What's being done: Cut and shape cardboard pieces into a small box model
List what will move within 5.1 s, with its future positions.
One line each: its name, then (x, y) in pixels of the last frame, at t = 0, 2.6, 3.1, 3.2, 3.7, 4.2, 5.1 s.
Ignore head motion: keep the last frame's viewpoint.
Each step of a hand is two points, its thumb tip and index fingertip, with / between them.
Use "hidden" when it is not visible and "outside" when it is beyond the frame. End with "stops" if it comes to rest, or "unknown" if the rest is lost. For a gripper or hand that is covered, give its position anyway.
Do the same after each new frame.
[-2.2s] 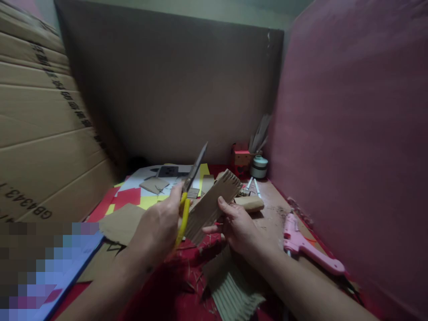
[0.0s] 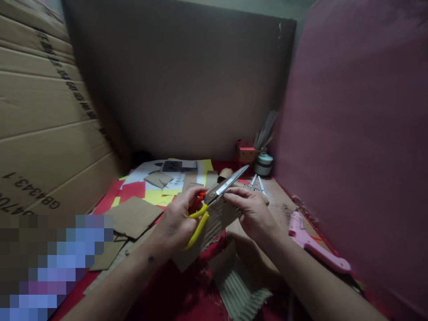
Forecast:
scissors with yellow and red handles: (207, 202) (204, 212) (204, 212) (203, 212) (203, 213) (191, 198) (191, 199)
creased brown cardboard strip: (210, 223) (222, 211) (222, 208) (222, 209) (222, 211) (216, 203) (215, 204)
left hand: (207, 213)/(211, 192) (198, 226)/(211, 210) unknown
right hand: (225, 196)/(226, 195) (232, 190)/(233, 189) (236, 187)/(237, 185) (236, 186)/(237, 185) (235, 188)/(237, 188) (246, 176)/(238, 177) (235, 191)/(226, 177)

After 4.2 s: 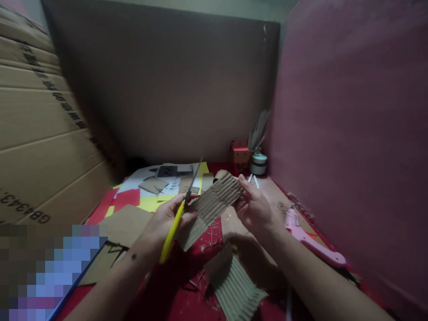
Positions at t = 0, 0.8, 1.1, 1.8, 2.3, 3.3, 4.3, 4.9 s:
scissors with yellow and red handles: (184, 203) (184, 204) (184, 209) (175, 203) (173, 201) (175, 205) (183, 207) (190, 207)
creased brown cardboard strip: (209, 207) (208, 207) (208, 205) (217, 198) (218, 199) (221, 192) stops
left hand: (198, 212)/(198, 200) (200, 216)/(204, 216) (195, 205)/(198, 212) (192, 213)/(195, 191) (189, 213)/(190, 186) (199, 211)/(193, 191) (199, 214)/(193, 193) (204, 217)/(198, 202)
right hand: (238, 177)/(230, 179) (226, 193)/(218, 180) (226, 190)/(225, 185) (232, 184)/(232, 181) (243, 177)/(242, 175) (214, 205)/(208, 205) (211, 208)/(209, 205) (207, 218)/(211, 215)

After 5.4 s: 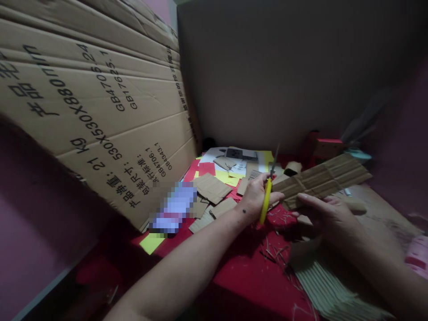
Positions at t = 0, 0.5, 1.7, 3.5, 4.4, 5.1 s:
scissors with yellow and red handles: (270, 181) (265, 179) hidden (277, 190) hidden (278, 190)
creased brown cardboard strip: (320, 180) (318, 181) (289, 179) (333, 176) (335, 179) (331, 178)
right hand: (295, 197)/(293, 195) (301, 194)/(295, 192) (329, 190)/(323, 170) (319, 181)/(322, 169) (320, 180)/(324, 168) (318, 181)/(321, 170)

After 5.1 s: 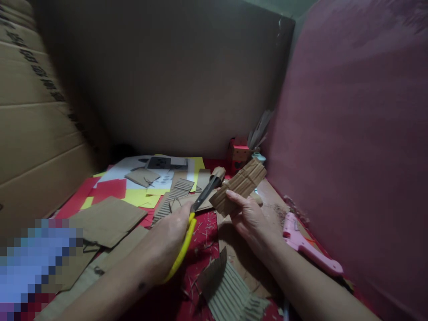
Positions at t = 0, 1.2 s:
creased brown cardboard strip: (238, 187) (228, 191)
left hand: (198, 222)/(202, 212) (207, 213)/(206, 198)
right hand: (228, 193)/(232, 180) (220, 202)/(219, 190)

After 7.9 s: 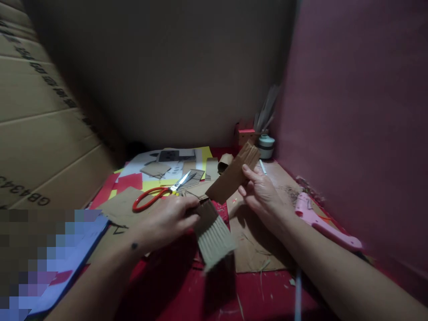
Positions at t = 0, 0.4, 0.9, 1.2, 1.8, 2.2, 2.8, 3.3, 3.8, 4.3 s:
creased brown cardboard strip: (233, 177) (247, 176) (210, 193) (207, 200) (201, 206) (212, 201) (209, 209) (209, 201) (216, 199) (216, 204)
folded corrugated cardboard piece: hidden (208, 223) (207, 227) (205, 227) (199, 233) (203, 223) (208, 231) (207, 225) (202, 230) (201, 242)
right hand: (241, 166)/(244, 165) (247, 160)/(238, 154) (213, 220)/(208, 200) (200, 223)/(202, 205) (199, 239)/(192, 187) (210, 187)/(200, 184) (220, 227)/(206, 196) (219, 224)/(220, 213) (214, 237)/(214, 240) (215, 248)/(209, 250)

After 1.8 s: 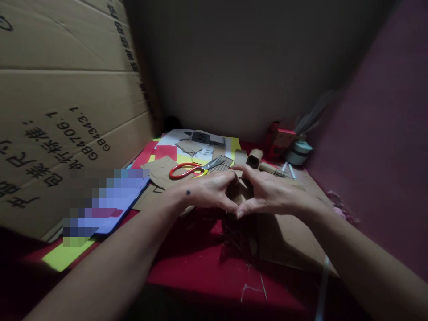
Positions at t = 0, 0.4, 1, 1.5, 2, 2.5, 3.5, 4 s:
creased brown cardboard strip: (239, 188) (250, 186) (245, 193) (246, 186) (254, 186) (253, 190) (251, 194) (250, 193)
folded corrugated cardboard piece: (234, 211) (239, 204) (241, 212) (241, 207) (236, 210) (233, 220) stops
left hand: (242, 215)/(237, 193) (232, 203)/(228, 191) (232, 213)/(231, 196) (230, 209)/(231, 196) (231, 212)/(232, 191) (226, 215)/(233, 193) stops
right hand: (238, 216)/(232, 169) (251, 173)/(237, 168) (256, 212)/(242, 181) (253, 209)/(254, 200) (248, 219)/(246, 222) (247, 229)/(240, 230) (245, 226)/(245, 233) (246, 227)/(244, 234)

